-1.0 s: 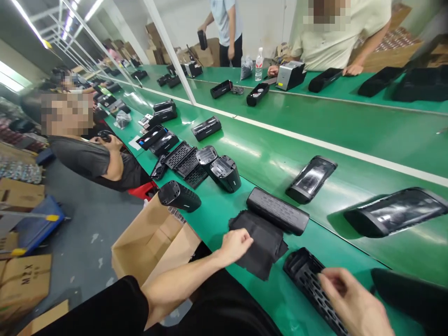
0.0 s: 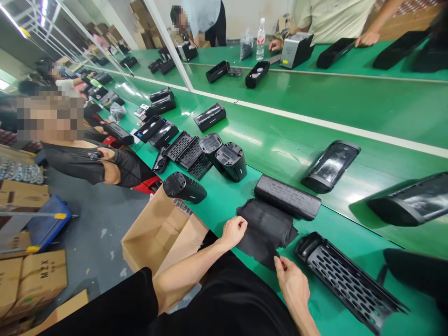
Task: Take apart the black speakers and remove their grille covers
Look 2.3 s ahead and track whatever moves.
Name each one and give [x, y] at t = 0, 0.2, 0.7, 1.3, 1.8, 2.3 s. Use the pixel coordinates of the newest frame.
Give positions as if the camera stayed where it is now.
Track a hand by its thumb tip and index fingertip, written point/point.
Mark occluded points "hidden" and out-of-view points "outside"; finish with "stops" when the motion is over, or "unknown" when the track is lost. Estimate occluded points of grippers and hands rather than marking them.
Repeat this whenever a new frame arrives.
black perforated grille cover: [346, 280] [346, 280] [346, 280] [346, 280] [345, 278] [353, 288]
black mesh fabric sheet: [263, 232] [264, 233] [306, 275] [341, 287] [343, 284] [356, 292]
left hand: [245, 223]/[247, 226] [249, 226]/[253, 227] [289, 257]/[287, 252] [319, 259]/[308, 255] [318, 251]/[313, 250] [329, 251]/[311, 250]
right hand: [277, 257]/[278, 260] [279, 263]/[278, 264] [339, 282]/[341, 291] [377, 311]/[372, 322] [383, 306]/[381, 314] [400, 322]/[396, 321]

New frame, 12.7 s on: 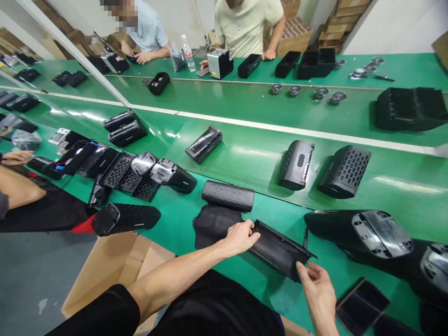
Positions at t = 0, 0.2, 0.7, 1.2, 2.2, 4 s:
black perforated grille cover: [281, 245] [281, 245] [279, 256] [277, 257] [275, 257] [272, 253]
black mesh fabric sheet: [278, 253] [278, 253] [278, 258] [271, 264] [269, 262] [258, 253]
left hand: [258, 234]/[255, 229] [259, 234]/[257, 231] [256, 228]/[250, 232] [243, 236]/[238, 233] [239, 231]/[235, 231] [232, 224]/[231, 224]
right hand: [298, 259]/[308, 265] [299, 260]/[308, 264] [307, 267]/[308, 268] [303, 270]/[307, 270] [307, 267]/[307, 267] [299, 266]/[305, 260]

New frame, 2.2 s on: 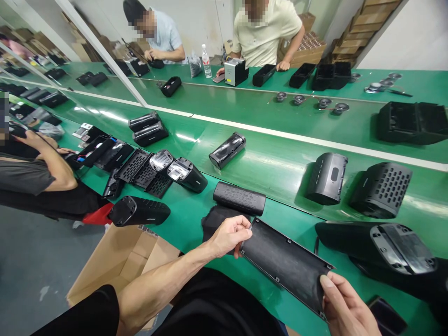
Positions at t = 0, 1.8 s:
black mesh fabric sheet: [286, 265] [279, 258]
left hand: [253, 233]/[248, 233] [248, 225]/[245, 225]

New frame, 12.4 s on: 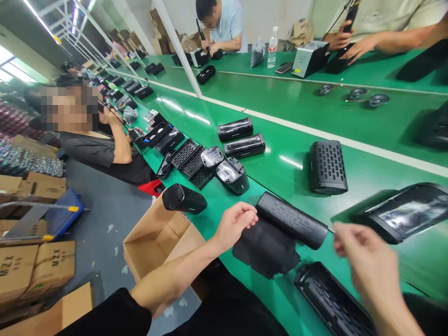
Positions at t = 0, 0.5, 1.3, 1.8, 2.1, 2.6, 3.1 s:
black perforated grille cover: [336, 302] [336, 302] [336, 302] [336, 302] [336, 302] [342, 307] [356, 323]
black mesh fabric sheet: [266, 248] [264, 246] [309, 325] [340, 328] [343, 322] [345, 323] outside
left hand: [254, 216]/[257, 219] [245, 238]/[248, 241] [280, 259]/[292, 285] [321, 296]/[320, 291] [328, 289]/[330, 275] [331, 275]/[331, 270] [333, 290]/[329, 271]

